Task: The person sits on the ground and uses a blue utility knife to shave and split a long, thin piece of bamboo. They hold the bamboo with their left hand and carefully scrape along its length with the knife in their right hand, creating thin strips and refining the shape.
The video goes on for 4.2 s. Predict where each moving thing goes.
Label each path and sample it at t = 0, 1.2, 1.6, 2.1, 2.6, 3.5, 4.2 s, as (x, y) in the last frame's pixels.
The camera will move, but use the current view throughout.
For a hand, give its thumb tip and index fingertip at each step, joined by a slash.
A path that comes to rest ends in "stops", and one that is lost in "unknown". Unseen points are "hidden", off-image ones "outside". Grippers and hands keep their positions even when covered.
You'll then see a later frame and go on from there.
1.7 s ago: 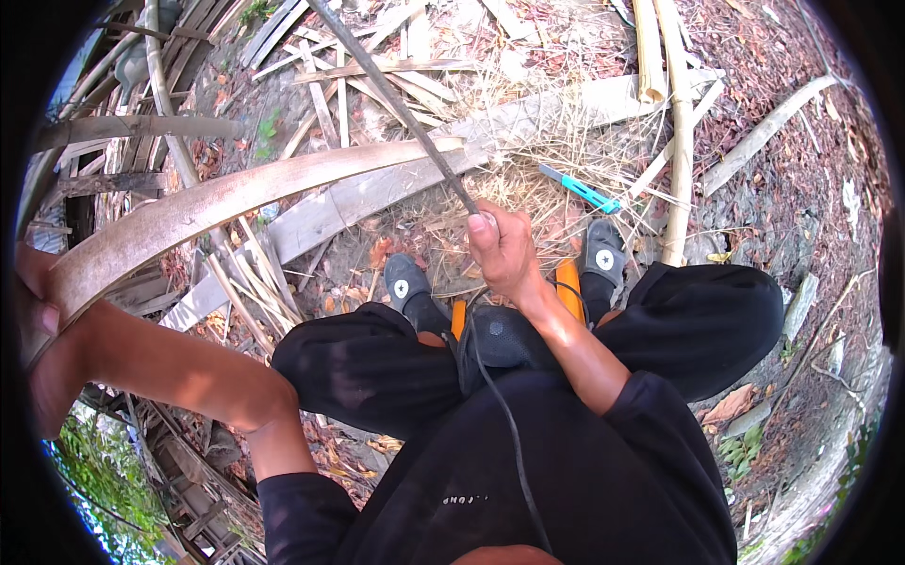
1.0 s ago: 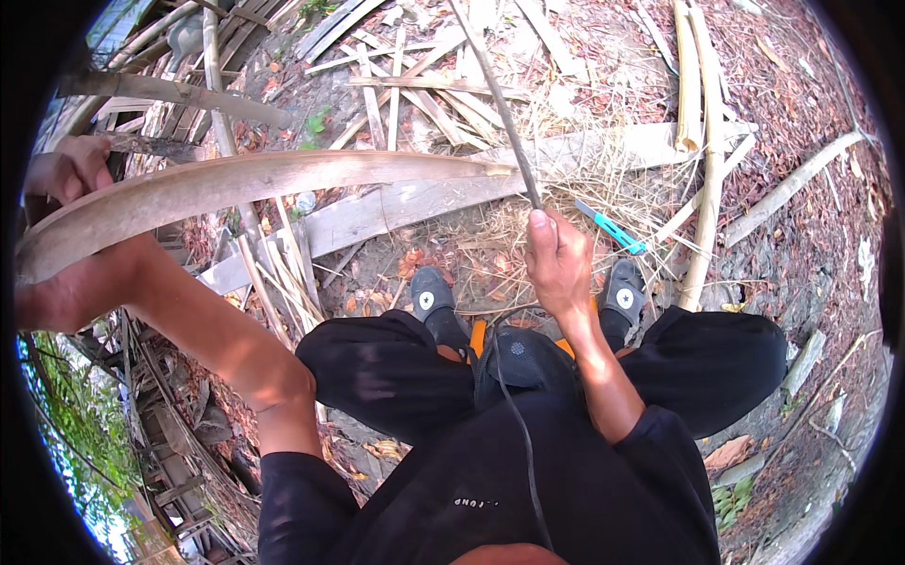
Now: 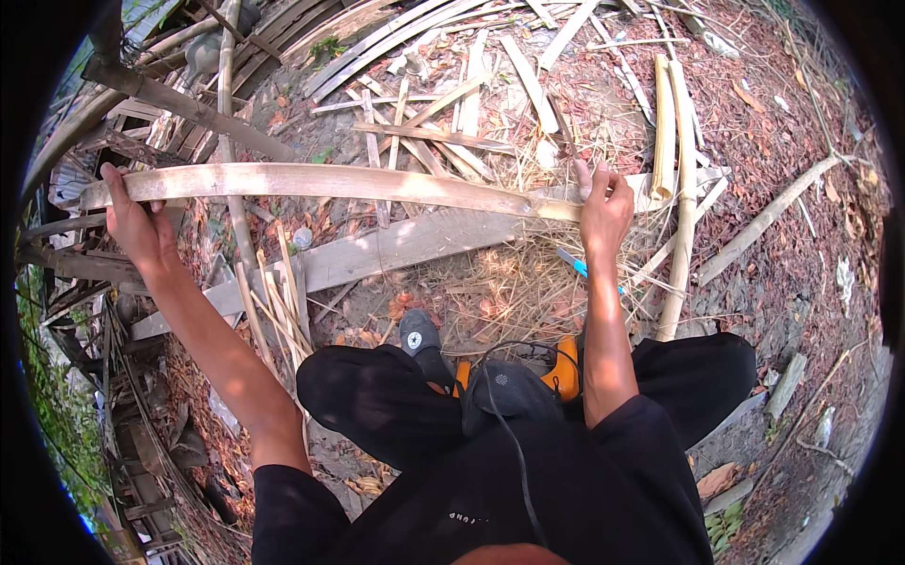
long flat bamboo strip: (346, 182) (327, 172) (342, 134) (246, 202) (268, 246) (339, 197) (385, 204)
blue utility knife: (580, 267) (580, 267) (590, 276) (598, 242) (618, 198) (532, 244) (416, 213)
right hand: (596, 167)/(602, 172) (574, 204)/(593, 191) (614, 288)/(618, 278) (609, 261)/(613, 257) (626, 215)/(647, 209) (527, 299)/(527, 275) (467, 280)/(472, 259)

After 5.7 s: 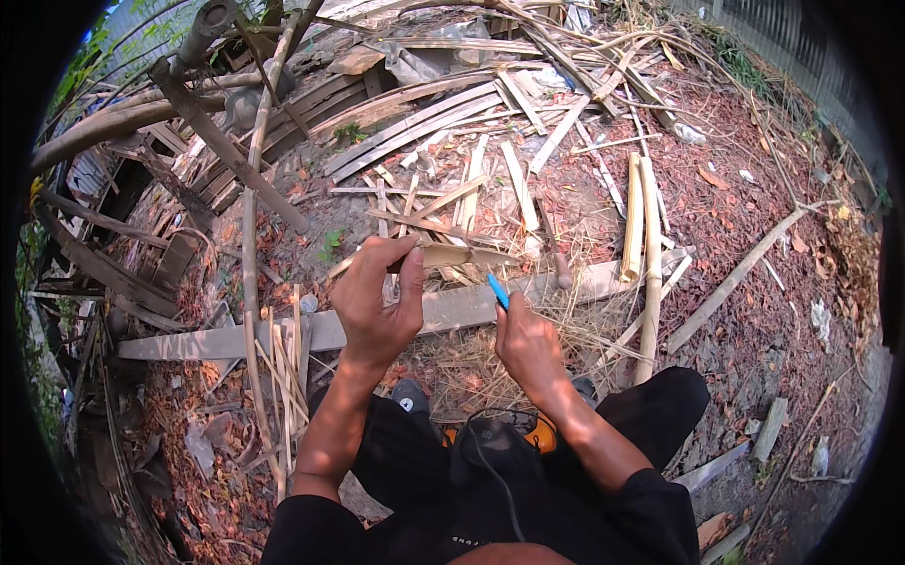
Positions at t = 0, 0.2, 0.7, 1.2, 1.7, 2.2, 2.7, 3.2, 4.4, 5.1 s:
long flat bamboo strip: (452, 256) (463, 259) (450, 250) (446, 243) (451, 242) (466, 251) (468, 263) (476, 265) (412, 196) (389, 201)
blue utility knife: (498, 291) (517, 292) (477, 285) (519, 281) (470, 281) (499, 287) (528, 291) (537, 306) (478, 270) (475, 288)
left hand: (415, 254)/(409, 243) (428, 248)/(425, 235) (403, 246)/(400, 238) (396, 247)/(392, 235) (408, 249)/(405, 224) (404, 263)/(406, 241) (402, 275)/(405, 248) (442, 288)/(433, 248) (315, 125)/(275, 69) (284, 128)/(252, 97)
right hand: (505, 306)/(516, 312) (516, 306)/(523, 311) (475, 310)/(486, 310) (514, 310)/(524, 308) (469, 308)/(481, 307) (492, 308)/(505, 306) (531, 308)/(540, 307) (532, 318)/(540, 320) (473, 293)/(488, 296) (480, 307)/(489, 311)

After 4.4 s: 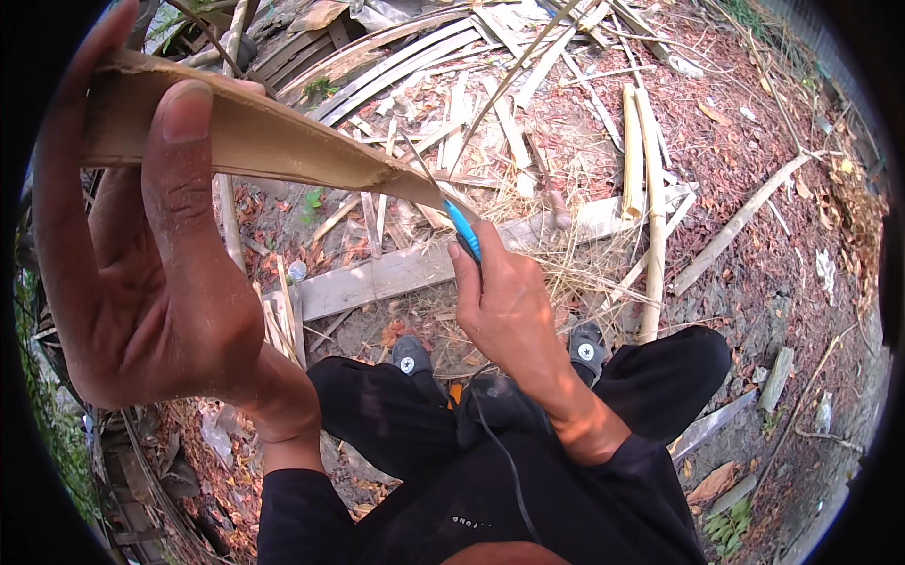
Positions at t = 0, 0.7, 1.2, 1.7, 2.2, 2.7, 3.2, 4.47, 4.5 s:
long flat bamboo strip: (332, 158) (322, 164) (311, 159) (276, 177) (256, 186) (271, 173) (268, 177) (241, 161) (243, 160)
blue utility knife: (461, 226) (464, 239) (488, 255) (417, 222) (391, 230) (378, 217) (493, 295) (361, 195) (372, 199)
left hand: (165, 102)/(115, 55) (162, 113)/(123, 92) (174, 95)/(145, 70) (135, 131)/(123, 97) (142, 141)/(123, 110) (158, 130)/(123, 85) (151, 136)/(129, 93) (136, 127)/(127, 96) (137, 125)/(127, 94)
right hand: (458, 254)/(475, 256) (472, 259)/(482, 262) (494, 262)/(499, 261) (412, 250)/(420, 247) (407, 264)/(423, 261) (373, 251)/(393, 251) (485, 303)/(491, 306) (359, 231)/(381, 229) (363, 230)/(387, 230)

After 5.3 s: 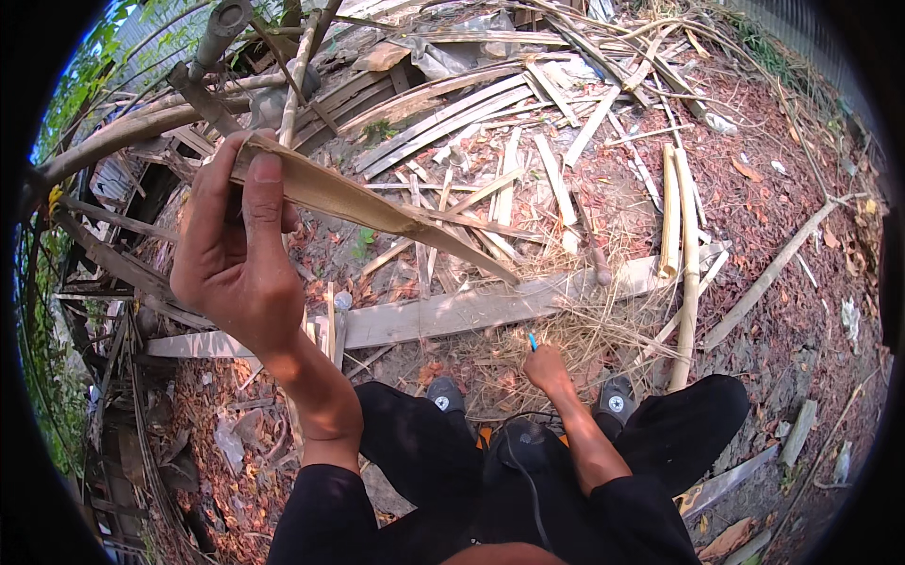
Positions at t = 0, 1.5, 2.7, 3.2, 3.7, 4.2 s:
long flat bamboo strip: (389, 218) (373, 231) hidden (346, 218) (352, 223) (368, 218)
blue utility knife: (533, 342) (487, 288) (522, 311) (511, 307) (474, 281) (538, 330)
left hand: (258, 163)/(240, 137) (204, 184)/(204, 152) unknown
right hand: (526, 346)/(532, 354) (489, 308)/(499, 314) (520, 318)/(526, 325) (505, 313)/(510, 323) (469, 290)/(478, 299) (519, 331)/(523, 335)

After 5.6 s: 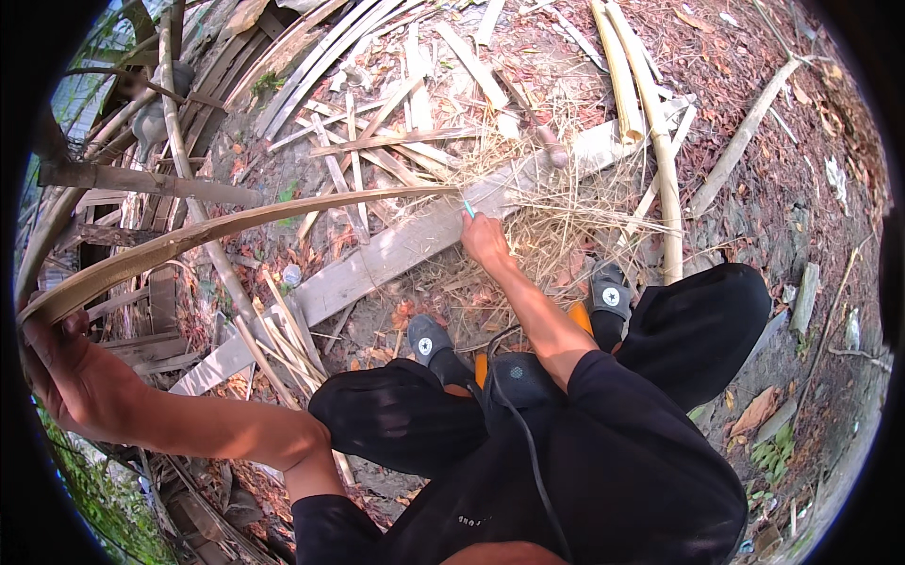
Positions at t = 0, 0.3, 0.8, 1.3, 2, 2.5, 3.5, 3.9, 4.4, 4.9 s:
long flat bamboo strip: (219, 227) (221, 227) (219, 212) (214, 224) (212, 224) (210, 238) (134, 276) (134, 321) (145, 263) (144, 251)
blue utility knife: (468, 209) (472, 206) (476, 209) (469, 195) (448, 193) (475, 213) (236, 258) (370, 260) (324, 214) (510, 254)
right hand: (464, 211)/(475, 222) (470, 205)/(479, 218) (473, 215)/(481, 228) (464, 202)/(476, 216) (440, 198)/(453, 205) (476, 215)/(485, 228) (252, 299)/(272, 279) (367, 282)/(379, 270) (326, 277)/(350, 259) (494, 260)/(500, 258)

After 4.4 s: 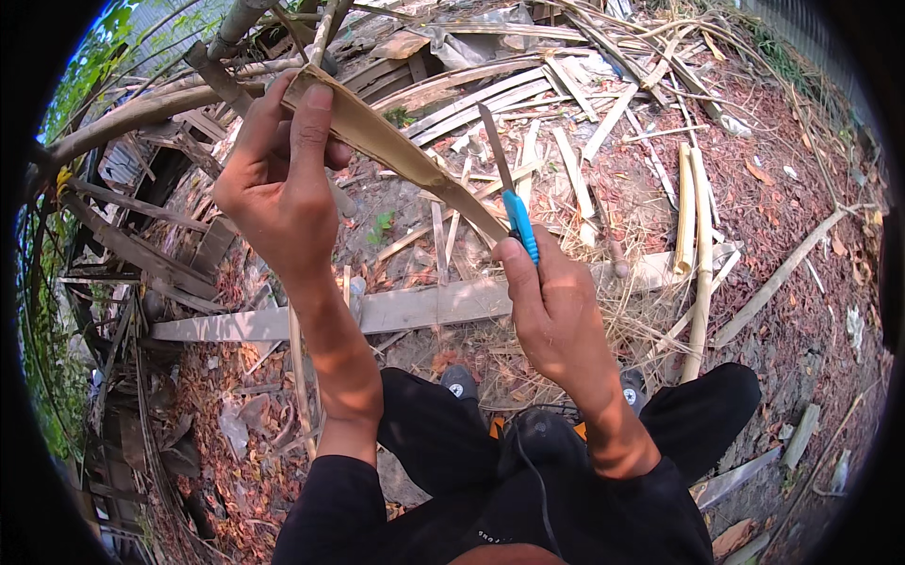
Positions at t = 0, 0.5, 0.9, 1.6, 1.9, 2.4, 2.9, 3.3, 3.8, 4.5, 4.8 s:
long flat bamboo strip: (424, 172) (440, 165) (415, 160) (428, 163) (441, 171) (430, 174) (432, 166) (445, 173) (469, 169) (442, 188) (444, 179)
blue utility knife: (518, 219) (564, 328) (499, 263) (524, 245) (498, 253) (483, 248) (497, 229) (502, 252) (569, 330) (500, 270) (554, 318)
left hand: (313, 94)/(287, 73) (319, 80)/(292, 55) (291, 83)/(275, 65) (293, 84)/(286, 61) (297, 85)/(290, 58) (298, 83)/(274, 74) (298, 80)/(278, 68) (301, 92)/(287, 62) (306, 92)/(294, 62) (274, 114)/(272, 85) (280, 113)/(289, 80)
right hand: (507, 251)/(513, 253) (551, 328)/(554, 330) (502, 281)/(514, 289) (517, 261)/(525, 270) (491, 264)/(503, 272) (486, 264)/(495, 273) (486, 243)/(493, 255) (499, 268)/(510, 275) (541, 337)/(548, 340) (504, 279)/(513, 282) (547, 317)/(547, 333)

